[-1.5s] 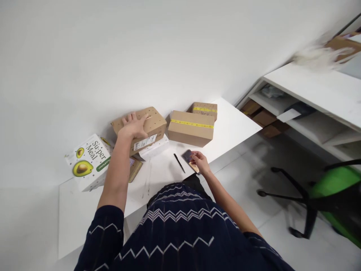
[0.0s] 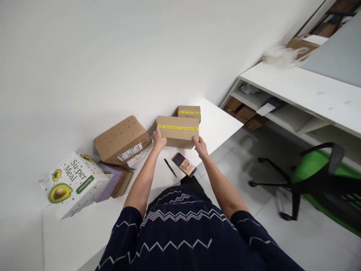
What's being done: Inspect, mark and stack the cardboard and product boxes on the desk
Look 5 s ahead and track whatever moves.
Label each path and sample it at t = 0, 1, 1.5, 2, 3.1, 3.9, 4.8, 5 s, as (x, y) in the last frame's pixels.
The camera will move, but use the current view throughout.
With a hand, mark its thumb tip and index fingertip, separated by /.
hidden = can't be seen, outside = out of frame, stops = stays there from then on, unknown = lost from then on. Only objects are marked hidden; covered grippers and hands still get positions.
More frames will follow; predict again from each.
long plain cardboard box with yellow tape: (178, 132) (169, 175) (152, 173) (151, 173) (157, 182) (156, 179) (153, 177) (155, 176)
left hand: (163, 136)/(158, 126) (141, 205)/(136, 192) (137, 194)/(131, 188) (138, 196)/(129, 188) (140, 212)/(134, 202) (139, 197)/(137, 190) (133, 194)/(130, 190) (135, 194)/(132, 190)
right hand: (194, 136)/(194, 136) (199, 179)/(198, 166) (174, 167)/(172, 162) (174, 169)/(172, 164) (181, 184)/(180, 173) (178, 168)/(175, 170) (181, 170)/(180, 170) (177, 170)/(178, 169)

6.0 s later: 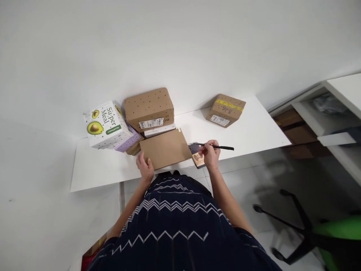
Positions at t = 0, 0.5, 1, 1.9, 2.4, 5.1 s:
long plain cardboard box with yellow tape: (165, 149) (156, 149) (153, 149) (159, 150) stops
black pen: (214, 146) (185, 147) (182, 147) (190, 147) (188, 159) (188, 159)
smartphone with patterned case: (197, 155) (197, 155) (197, 155) (197, 155) (197, 153) (177, 155)
left hand: (151, 158)/(146, 153) (178, 162)/(176, 152) (177, 162)/(176, 153) (177, 163)/(176, 154) (176, 163)/(175, 154) (172, 163)/(173, 156)
right hand: (204, 145)/(204, 143) (176, 146)/(175, 146) (175, 146)/(174, 148) (191, 152)/(192, 152) (193, 158)/(201, 150) (182, 149)/(168, 151)

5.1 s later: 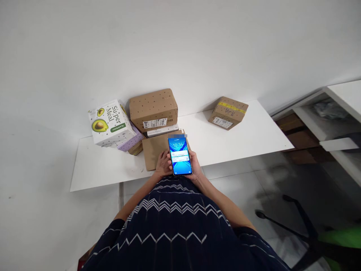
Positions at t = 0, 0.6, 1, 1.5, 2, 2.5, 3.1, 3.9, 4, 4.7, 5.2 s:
small dotted cardboard box with yellow tape: (228, 113) (228, 113) (228, 113) (228, 113) (228, 113) (228, 109) (225, 111) (220, 127) (218, 126) (175, 134) (170, 143)
smartphone with patterned case: (180, 155) (205, 146) (201, 149) (203, 148) (205, 151) stops
left hand: (174, 164)/(175, 157) (179, 163)/(178, 154) (177, 163)/(178, 154) (179, 161)/(178, 152) (157, 155)/(155, 150) (175, 159)/(176, 153) (174, 158)/(175, 153) (204, 131)/(201, 124) (212, 128)/(210, 124) (159, 153)/(156, 143) (151, 148)/(150, 147)
right hand: (186, 149)/(171, 151) (207, 143)/(203, 142) (197, 153)/(203, 146) (196, 147)/(197, 147) (189, 146)/(187, 147) (224, 114)/(235, 111) (211, 110)/(230, 106) (228, 132)/(227, 133) (230, 130)/(228, 132) (191, 144)/(192, 133) (189, 144)/(185, 138)

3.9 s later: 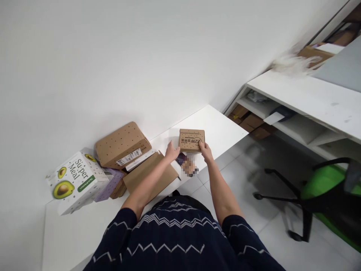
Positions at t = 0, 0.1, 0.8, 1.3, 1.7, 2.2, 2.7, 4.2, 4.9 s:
small dotted cardboard box with yellow tape: (191, 140) (190, 140) (152, 165) (150, 178) (147, 173) (147, 172) (149, 176) (146, 170) (144, 170)
black pen: (179, 178) (179, 178) (179, 178) (179, 178) (179, 178) (179, 178) hidden (198, 152) (155, 146)
left hand: (179, 149)/(175, 142) (185, 144)/(183, 140) (143, 191)/(137, 180) (133, 191)/(132, 189) (133, 183)/(128, 178) (126, 187)/(125, 177) (138, 191)/(136, 182) (163, 177)/(155, 164) (167, 175)/(154, 163)
right hand: (199, 141)/(200, 142) (200, 140)/(200, 140) (170, 170)/(169, 157) (167, 172)/(163, 165) (162, 168)/(161, 161) (169, 171)/(164, 161) (165, 171)/(165, 169) (181, 151)/(183, 150) (146, 153)/(147, 155)

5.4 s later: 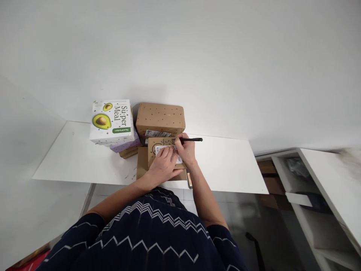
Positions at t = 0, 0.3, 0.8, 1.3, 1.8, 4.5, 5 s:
black pen: (190, 139) (189, 139) (214, 149) (195, 168) (181, 180) stops
smartphone with patterned case: (190, 179) (190, 179) (190, 179) (190, 179) (192, 171) (176, 165) (178, 163)
right hand: (177, 139)/(176, 141) (178, 139)/(177, 140) (204, 143)/(202, 144) (181, 177)/(181, 176) (187, 176)/(196, 172) (184, 156)/(166, 152) (190, 156)/(171, 150)

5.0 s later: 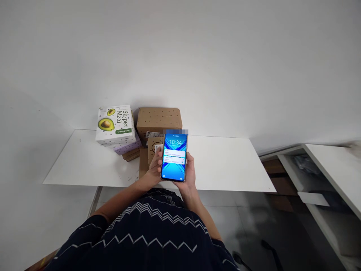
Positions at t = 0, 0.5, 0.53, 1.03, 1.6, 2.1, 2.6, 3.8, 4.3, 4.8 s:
long plain cardboard box with yellow tape: (144, 162) (144, 162) (144, 162) (144, 162) (144, 162) (144, 162) (144, 162) (168, 159) (167, 159) (167, 162)
small dotted cardboard box with yellow tape: (156, 148) (156, 148) (156, 148) (156, 148) (164, 151) (166, 156) hidden (201, 137) stops
smartphone with patterned case: (174, 157) (203, 161) (204, 162) (195, 169) (200, 174) stops

